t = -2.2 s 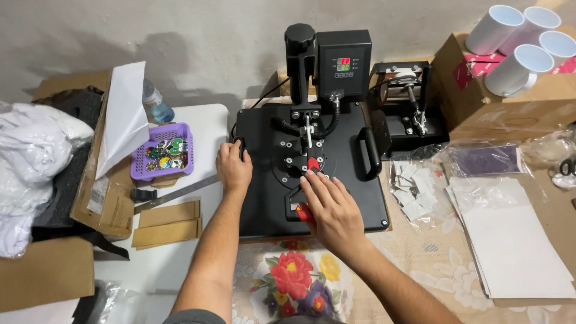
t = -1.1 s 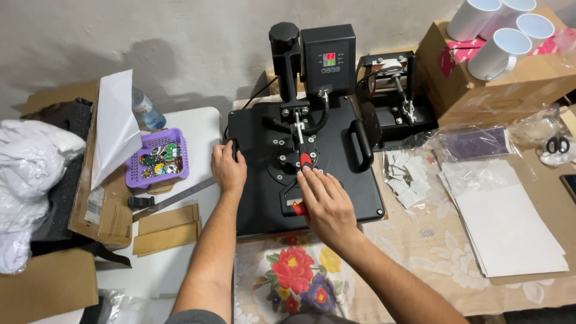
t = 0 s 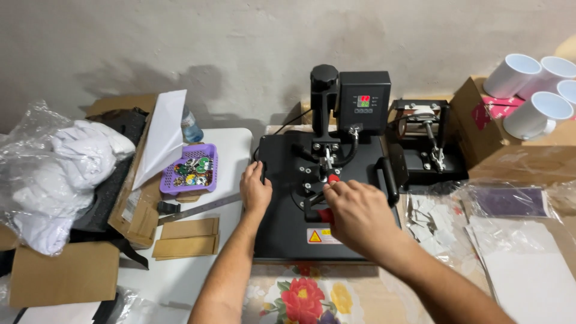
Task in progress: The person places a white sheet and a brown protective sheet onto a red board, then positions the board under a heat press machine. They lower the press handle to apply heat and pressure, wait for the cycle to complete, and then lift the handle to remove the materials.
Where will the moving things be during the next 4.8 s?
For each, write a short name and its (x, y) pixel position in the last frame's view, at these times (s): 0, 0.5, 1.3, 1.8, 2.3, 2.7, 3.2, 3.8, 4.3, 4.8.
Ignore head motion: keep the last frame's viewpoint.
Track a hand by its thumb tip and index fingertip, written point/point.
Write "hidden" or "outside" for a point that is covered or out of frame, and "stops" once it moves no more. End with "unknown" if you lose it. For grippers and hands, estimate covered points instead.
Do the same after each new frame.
black heat press swing-away top plate: (322, 191) (324, 188) (325, 185) (325, 191) (317, 193) (308, 189) (259, 154) (264, 152) (269, 153) (254, 142)
press lever with red grip: (342, 214) (342, 73) (332, 58) (332, 57) (332, 57) (332, 57) hidden hidden hidden hidden
left hand: (265, 180)/(260, 162) (263, 174)/(258, 158) (262, 174)/(258, 157) (264, 170)/(261, 156) (257, 180)/(255, 174) (212, 266)/(215, 265) (249, 313)/(249, 303) outside/(233, 314) outside/(223, 317) (232, 281)/(227, 277)
right hand: (336, 213)/(328, 191) (331, 74)/(334, 63) (320, 63)/(323, 57) (399, 201)/(385, 176) (399, 201)/(377, 175) (378, 211)/(364, 187) (278, 204)/(293, 185) (238, 169)/(253, 163) (231, 170)/(241, 150) (380, 204)/(389, 192)

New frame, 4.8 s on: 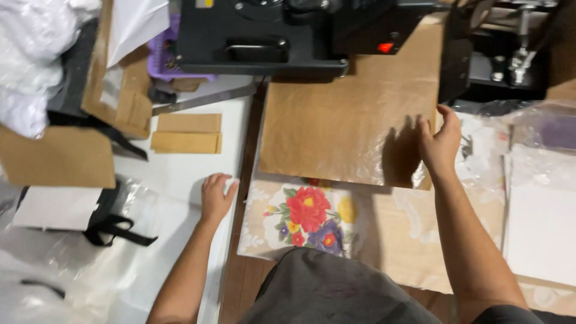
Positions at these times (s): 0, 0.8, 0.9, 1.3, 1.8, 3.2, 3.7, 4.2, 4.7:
brown protective sheet: (351, 117) (358, 113) (356, 111) (359, 117) (378, 171) (346, 216) stops
white sheet with faint print: hidden hidden hidden hidden (361, 109) (361, 109) (323, 109) (291, 122) (215, 236)
left hand: (237, 182)/(232, 177) (273, 93)/(270, 94) (274, 93)/(271, 93) (273, 95)/(268, 96) (246, 176)/(244, 176) (253, 135)/(255, 136) (257, 119)/(259, 124) (238, 141)/(236, 142) (172, 292)/(174, 289)
right hand: (422, 119)/(438, 105) (437, 106)/(441, 107) (439, 104)/(440, 107) (450, 105)/(449, 107) (505, 193)/(499, 203) (430, 106)/(409, 120) (396, 101)/(377, 117) (377, 116)/(361, 124) (319, 142)/(313, 146)

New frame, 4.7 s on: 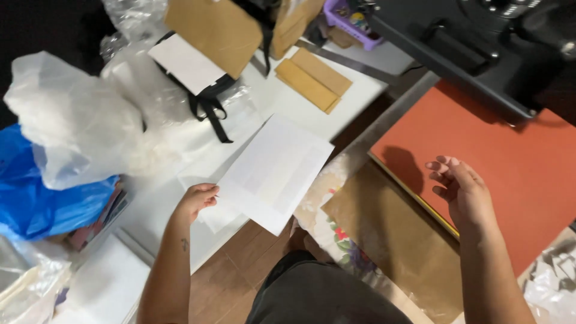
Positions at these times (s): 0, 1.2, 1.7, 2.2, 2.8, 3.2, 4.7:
white sheet with faint print: (275, 173) (245, 152) stops
white sheet: outside outside outside outside outside outside (469, 190)
left hand: (219, 188)/(217, 187) (201, 151)/(208, 136) (214, 136)/(223, 131) (279, 147)/(281, 137) outside outside (411, 189)/(415, 172)
right hand: (453, 161)/(441, 161) (454, 203)/(445, 210) (460, 202)/(448, 204) (485, 274)/(475, 267) outside outside (509, 225)/(515, 220)

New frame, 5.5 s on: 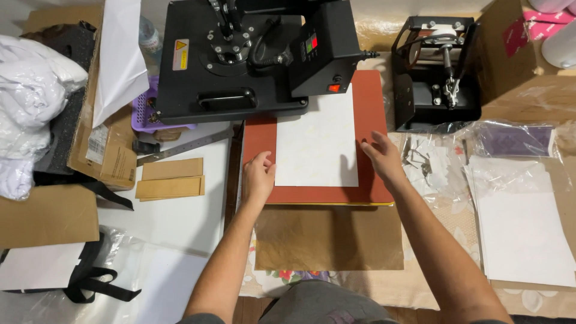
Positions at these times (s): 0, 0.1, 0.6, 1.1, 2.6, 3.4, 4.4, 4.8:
brown protective sheet: (328, 237) (328, 237) (328, 237) (332, 236) (325, 197) (312, 150) (314, 146) (316, 145)
left hand: (274, 166)/(269, 154) (272, 178)/(273, 169) (264, 269)/(281, 248) (274, 267)/(282, 259) (261, 236)/(250, 242) (242, 177)/(232, 167) (238, 199)/(232, 195) (239, 199)/(233, 194)
right hand: (361, 144)/(374, 133) (384, 157)/(396, 144) (396, 243)/(402, 229) (420, 257)/(409, 238) (406, 184)/(404, 186) (388, 108)/(391, 108) (388, 188)/(392, 196) (389, 188)/(392, 196)

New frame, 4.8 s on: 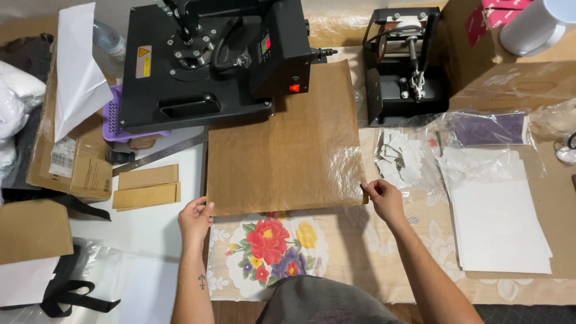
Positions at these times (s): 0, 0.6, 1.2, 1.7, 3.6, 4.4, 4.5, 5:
black heat press swing-away top plate: (198, 65) (198, 60) (201, 65) (230, 108) (270, 130) (277, 137) stops
press lever with red grip: hidden hidden hidden outside (286, 48) (281, 181) (279, 182) (277, 184)
left hand: (212, 204)/(206, 200) (206, 238)/(202, 229) (174, 252)/(173, 241) (192, 221)/(189, 209) (207, 112)/(195, 89) (213, 111)/(200, 94) stops
right hand: (361, 185)/(365, 193) (196, 133)/(186, 111) (176, 127)/(177, 101) (246, 156)/(263, 143) (223, 103)/(267, 68) (253, 178)/(260, 167) (253, 176)/(256, 155) (259, 179)/(258, 154)

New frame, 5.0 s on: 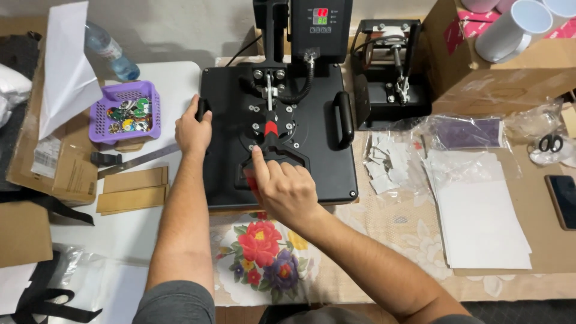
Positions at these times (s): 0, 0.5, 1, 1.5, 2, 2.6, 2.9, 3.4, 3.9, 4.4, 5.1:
right hand: (256, 175)/(256, 150) (255, 176)/(253, 152) (258, 175)/(253, 156) (258, 176)/(258, 159) (262, 176)/(259, 159) (264, 173)/(254, 159) (266, 175)/(259, 162) (270, 174)/(263, 163) (270, 173)/(262, 160) (268, 174)/(259, 157) (254, 181)/(251, 163)

